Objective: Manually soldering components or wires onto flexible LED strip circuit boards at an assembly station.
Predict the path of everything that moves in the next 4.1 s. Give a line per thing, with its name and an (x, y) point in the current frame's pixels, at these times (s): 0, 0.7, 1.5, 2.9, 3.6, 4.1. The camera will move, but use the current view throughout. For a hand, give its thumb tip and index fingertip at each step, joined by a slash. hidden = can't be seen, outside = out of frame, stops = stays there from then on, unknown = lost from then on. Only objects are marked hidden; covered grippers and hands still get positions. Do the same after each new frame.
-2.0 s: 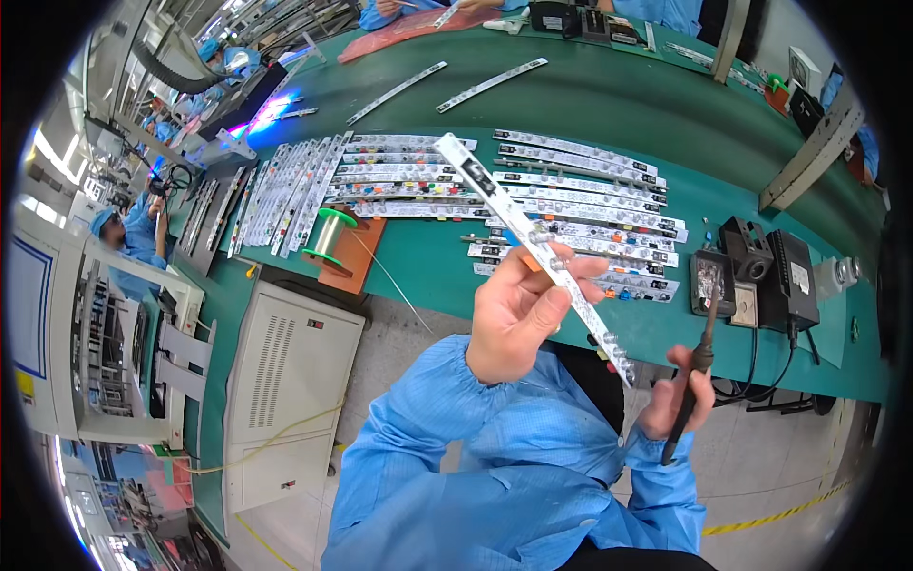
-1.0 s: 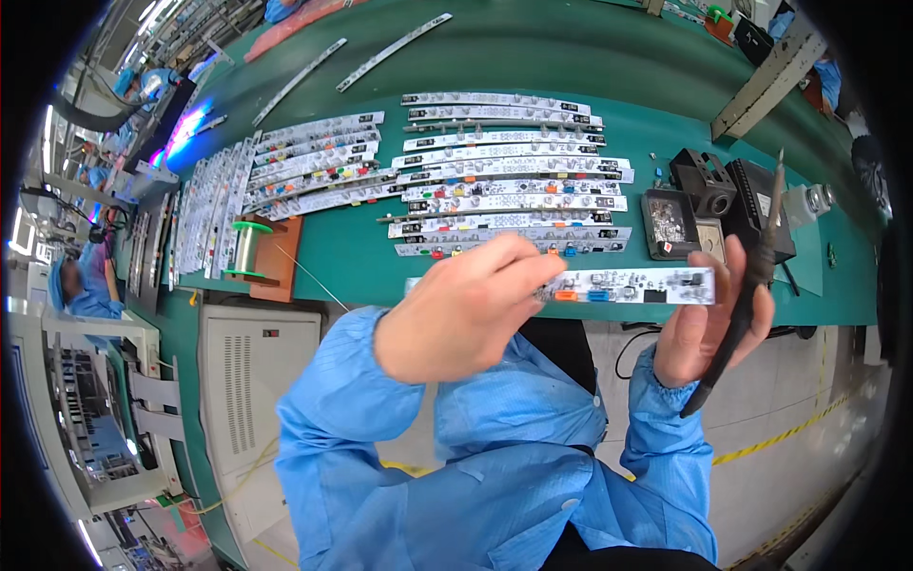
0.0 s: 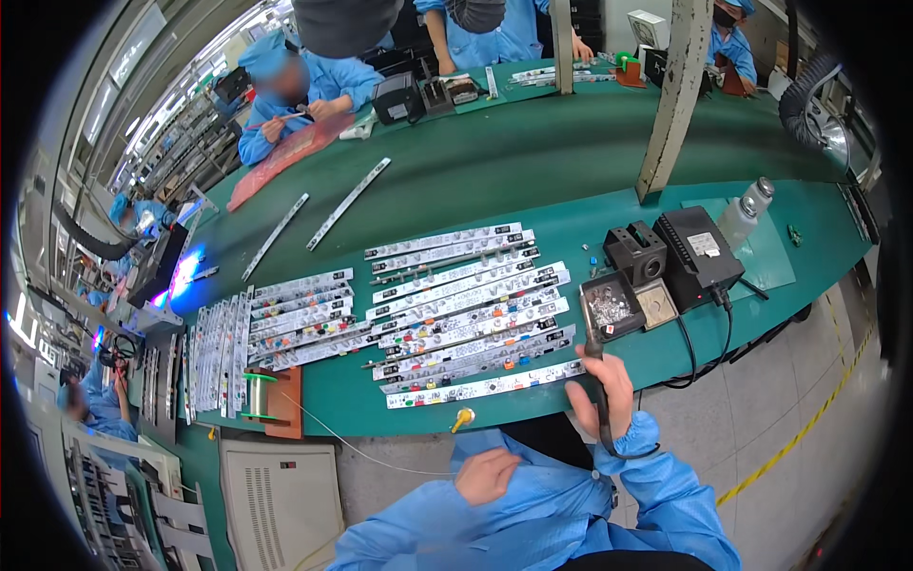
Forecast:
soldering iron: (595, 364) (571, 404) (627, 363) (658, 338) (608, 348) (602, 376)
solder wire: (374, 458) (398, 448) (413, 437) hidden hidden hidden
white LED circuit strip: (488, 387) (493, 399) (493, 399) (493, 399) (493, 399) (514, 410)
left hand: (514, 467)/(519, 462) (528, 460)/(531, 454) (541, 441)/(539, 437) (599, 274)/(593, 272) (507, 315)/(524, 308) (514, 379)/(526, 367)
right hand: (574, 388)/(586, 362) (554, 436)/(562, 417) (620, 389)/(623, 359) (630, 369)/(655, 339) (586, 382)/(596, 347) (581, 406)/(579, 380)

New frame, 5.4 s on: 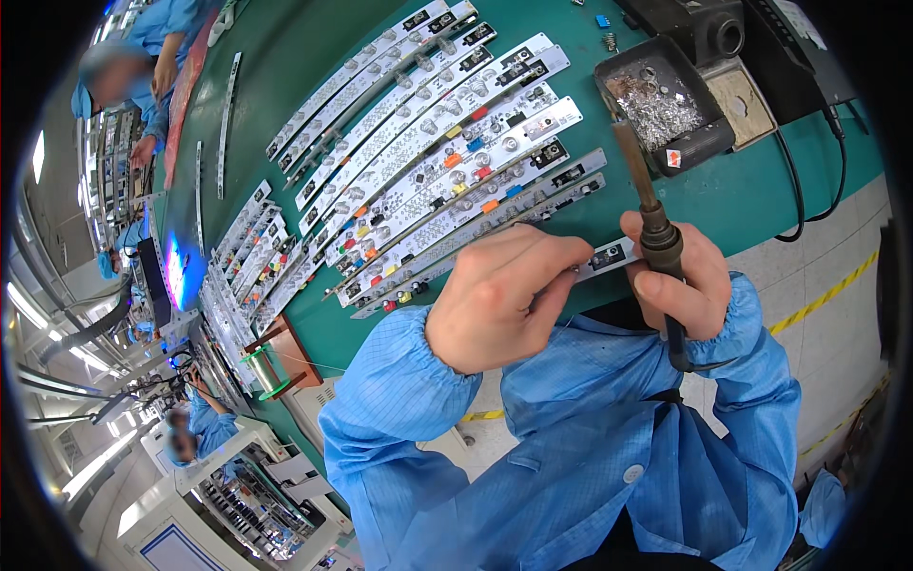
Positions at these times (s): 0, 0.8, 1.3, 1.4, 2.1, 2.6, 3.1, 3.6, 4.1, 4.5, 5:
soldering iron: (662, 250) (678, 218) (663, 206) (660, 201) (684, 224) (621, 330) (689, 241) (684, 234) (686, 225) (688, 220) (691, 214)
solder wire: hidden (323, 378) (323, 378) (323, 378) (353, 368) (392, 388) (392, 372) stops
white LED circuit strip: (582, 266) (488, 298) (485, 291) (481, 287) (509, 269) (509, 269) (515, 277) stops
left hand: (559, 274)/(581, 255) (575, 281)/(589, 263) (563, 261)/(573, 241) (564, 261)/(574, 243) (568, 347)/(566, 333) (608, 388)/(602, 385) (575, 296)/(569, 303) (576, 285)/(572, 290) (576, 280)/(570, 287) stops
right hand: (631, 295)/(624, 273) (650, 245)/(654, 225) (641, 239)/(643, 210) (641, 232)/(640, 204) (655, 259)/(662, 225) (609, 372)/(602, 367) (715, 260)/(700, 212) (702, 242)/(693, 214) (703, 229)/(691, 206) (707, 224)/(692, 200) (711, 217)/(692, 197)

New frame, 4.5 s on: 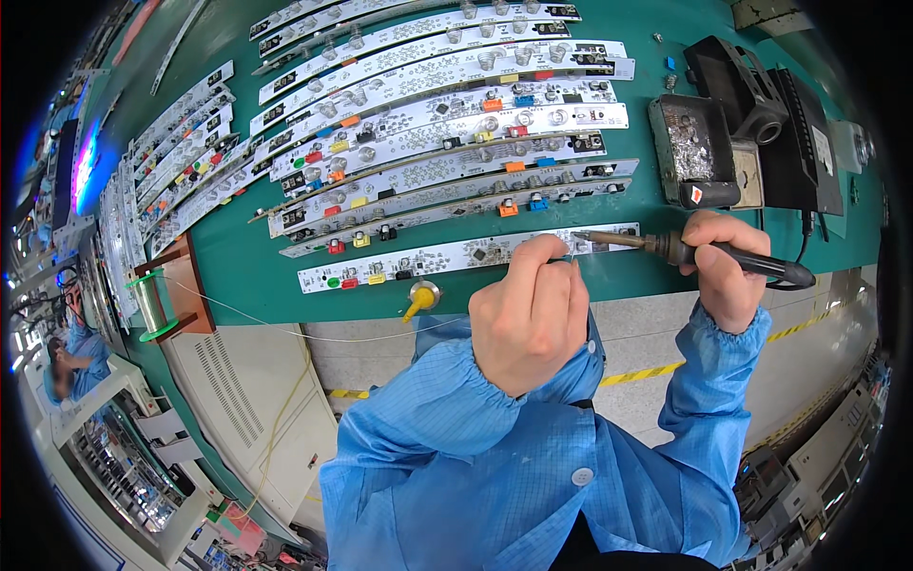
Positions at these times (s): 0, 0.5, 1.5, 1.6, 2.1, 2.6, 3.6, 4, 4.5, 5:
soldering iron: (685, 250) (685, 246) (694, 258) (686, 251) (687, 240) (738, 248) (686, 252) (699, 238) (700, 236) (680, 208)
solder wire: (342, 340) (341, 335) (333, 342) (335, 345) (336, 345) (313, 334) (339, 346) stops
white LED circuit strip: (471, 253) (470, 253) (462, 253) (461, 255) (461, 253) (456, 254) (470, 273) (479, 278) (459, 267) outside
left hand: (564, 266)/(564, 273) (566, 268)/(566, 275) (568, 265)/(569, 272) (569, 267)/(569, 273) (571, 266)/(571, 272) (576, 277)/(572, 282) (303, 315)/(287, 285) (318, 333)/(301, 300) (256, 295)/(259, 278) (363, 231)/(367, 216)
right hand: (704, 258)/(691, 235) (705, 254)/(689, 232) (718, 276)/(699, 252) (713, 264)/(692, 241) (715, 244)/(693, 225) (748, 282)/(746, 246) (649, 259)/(687, 257) (662, 257)/(696, 242) (652, 263)/(700, 240) (642, 244)/(682, 200)

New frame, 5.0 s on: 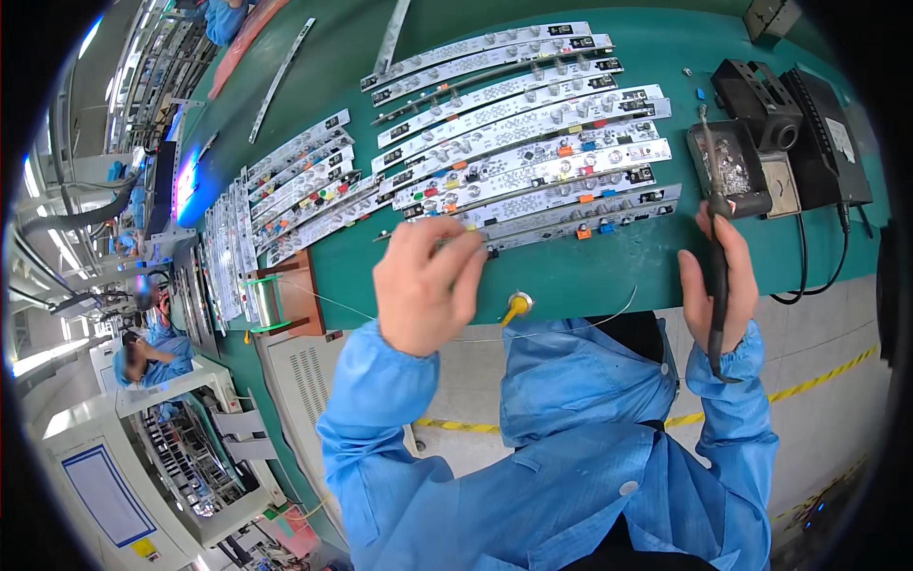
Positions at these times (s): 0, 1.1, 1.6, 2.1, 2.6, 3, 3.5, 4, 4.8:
soldering iron: (719, 221) (721, 222) (727, 223) (722, 258) (716, 249) (716, 248) (749, 241) (710, 251) (747, 253)
solder wire: (478, 340) (435, 333) (439, 333) (449, 344) (449, 350) (447, 350) (440, 342) (458, 339) (458, 339)
white LED circuit strip: (542, 233) (552, 268) (549, 270) (547, 271) (546, 272) (547, 271) (541, 271) (535, 282) (555, 284)
left hand: (470, 252)/(474, 240) (593, 363)/(606, 343) (610, 322)/(614, 312) (617, 289)/(612, 293) (617, 289)/(613, 293) (621, 289)/(616, 293) (613, 331)/(610, 322) (416, 302)/(408, 293) (423, 316)/(415, 289)
right hand: (693, 258)/(717, 214) (695, 248)/(718, 206) (711, 266)/(733, 219) (737, 266)/(728, 245) (736, 251)/(720, 235) (737, 250)/(722, 236) (748, 268)/(757, 233) (690, 271)/(695, 252) (711, 283)/(741, 263)

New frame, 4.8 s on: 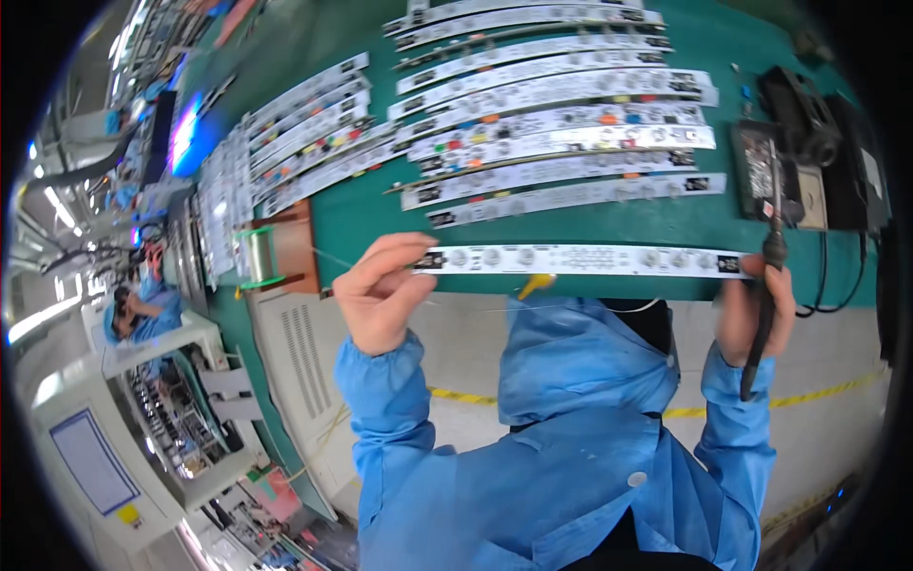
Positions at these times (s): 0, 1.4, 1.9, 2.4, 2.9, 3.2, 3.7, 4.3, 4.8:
soldering iron: (773, 257) (734, 214) (725, 185) (726, 235) (749, 249) (754, 264) (744, 252) (743, 246) (797, 265)
solder wire: (471, 308) (471, 308) (471, 308) (471, 308) (461, 310) (464, 313) (457, 316) (458, 314) (433, 304)
white LED circuit strip: (585, 260) outside stops
white LED circuit strip: (575, 194) (575, 194) (558, 208) (564, 245) stops
left hand: (428, 282)/(422, 251) outside (415, 226)/(405, 237) (424, 250)/(411, 249) (631, 315)/(644, 305) (633, 308)/(636, 300) (638, 271)/(636, 272) (641, 274)/(639, 277) (647, 297)/(649, 279)
right hand: (732, 280)/(769, 266) (699, 250)/(728, 210) (700, 212)/(718, 168) (706, 265)/(719, 232) (719, 288)/(746, 248) (775, 277)/(771, 251) (759, 255)/(752, 237) (761, 245)/(748, 228) (802, 299)/(807, 261)

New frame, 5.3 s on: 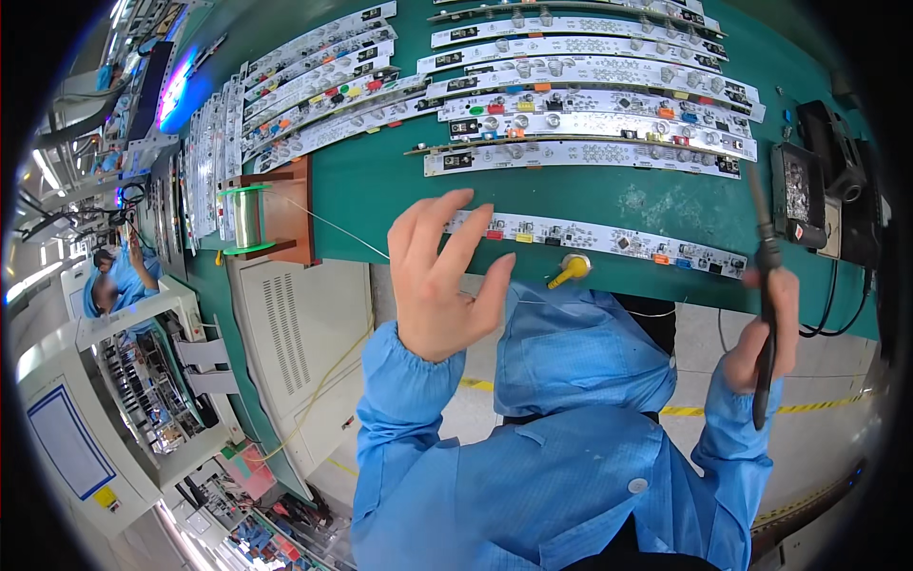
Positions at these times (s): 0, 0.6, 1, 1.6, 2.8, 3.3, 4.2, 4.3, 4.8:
soldering iron: (767, 271) (612, 294) (761, 242) (775, 258) (779, 249) (792, 260) (754, 294) (743, 308) (713, 240)
white LED circuit strip: (599, 238) (589, 237) (594, 220) (652, 247) outside outside outside outside hidden
white LED circuit strip: (573, 138) (573, 138) (573, 138) (573, 138) (573, 138) (583, 167) (478, 176) (505, 193) (579, 223)
left hand: (486, 251)/(484, 214) (485, 247)/(489, 218) (481, 240)/(476, 234) (449, 244)/(442, 207) (509, 125)/(509, 98) (519, 173)/(537, 160) (531, 197)/(542, 177) (576, 226)/(587, 203) (621, 312)/(630, 285)
right hand: (749, 315)/(762, 273) (621, 312)/(619, 289) (731, 275)/(755, 237) (738, 285)/(777, 262) (747, 279)/(779, 250) (756, 289)/(794, 259) (687, 345)/(761, 313) (666, 349)/(723, 327) (706, 267)/(716, 252)

